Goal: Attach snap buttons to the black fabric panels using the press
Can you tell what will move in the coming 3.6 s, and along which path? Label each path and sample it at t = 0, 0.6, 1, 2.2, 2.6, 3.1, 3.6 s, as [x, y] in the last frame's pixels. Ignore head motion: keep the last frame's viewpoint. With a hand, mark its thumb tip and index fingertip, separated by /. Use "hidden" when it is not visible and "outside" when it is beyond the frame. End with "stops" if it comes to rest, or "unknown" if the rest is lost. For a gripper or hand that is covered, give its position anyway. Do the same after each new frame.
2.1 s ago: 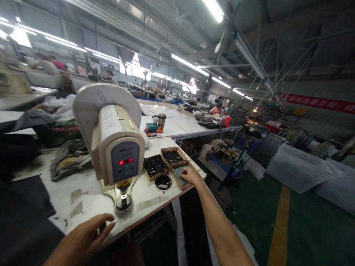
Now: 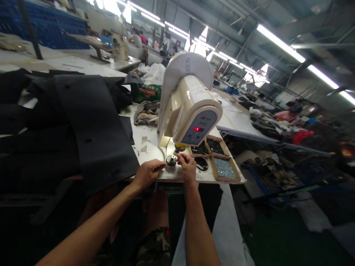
black fabric panel: [97, 133] [97, 133] [97, 133] [93, 132] [91, 126] [91, 118] [131, 157]
black snap socket: [165, 164] [163, 162] [171, 154] hidden hidden hidden hidden
left hand: [164, 168]/[168, 167] [163, 164]/[165, 163] [171, 155]/[172, 156] [113, 157]/[115, 160] [109, 157]/[111, 160] [60, 144]/[61, 150] [78, 142]/[84, 145]
right hand: [178, 155]/[177, 154] [175, 156]/[173, 157] [181, 154]/[178, 154] [187, 163]/[178, 167] [120, 137]/[125, 132] [119, 122]/[123, 124] [164, 167]/[163, 166]

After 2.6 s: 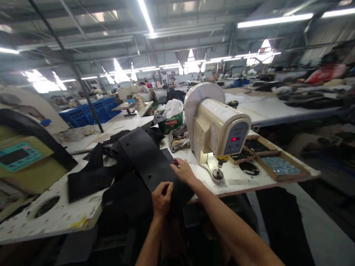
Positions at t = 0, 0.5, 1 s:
black fabric panel: [151, 164] [149, 158] [187, 179]
left hand: [172, 184]/[172, 186] [141, 183]/[141, 187] [150, 178]/[154, 179]
right hand: [171, 165]/[172, 160] [167, 154]/[169, 155] [218, 180]/[215, 180]

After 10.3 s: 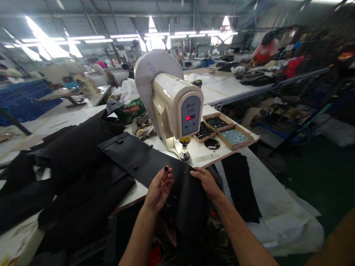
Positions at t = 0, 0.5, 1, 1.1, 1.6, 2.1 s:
black snap socket: [166, 169] [175, 157] [183, 147] [184, 147] [184, 146] hidden
left hand: [165, 170]/[166, 169] [179, 162]/[178, 159] [185, 150]/[185, 150] [186, 150]/[186, 151] [182, 150]/[182, 145] [180, 152]/[179, 147]

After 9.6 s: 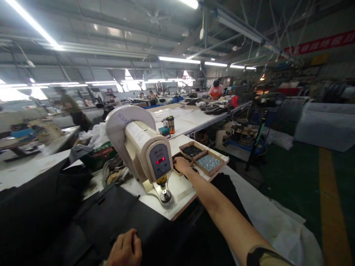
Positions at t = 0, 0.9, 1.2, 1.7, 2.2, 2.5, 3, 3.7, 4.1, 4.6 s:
black fabric panel: [125, 225] [123, 224] [128, 226] [126, 226] [130, 222] [131, 221] [128, 220] [126, 221] [129, 224] [125, 224]
black snap cap: hidden [176, 157] [172, 176] [164, 187] [164, 188] [167, 197] [174, 211] [182, 231] [183, 193] [187, 187]
right hand: [175, 164]/[174, 163] [177, 157]/[176, 158] [172, 178]/[173, 175] [162, 191]/[166, 181] [168, 194]/[171, 180] [176, 228]/[180, 221] [177, 234]/[177, 229] [183, 231]/[184, 229] [184, 197]/[184, 194] [188, 190]/[188, 188]

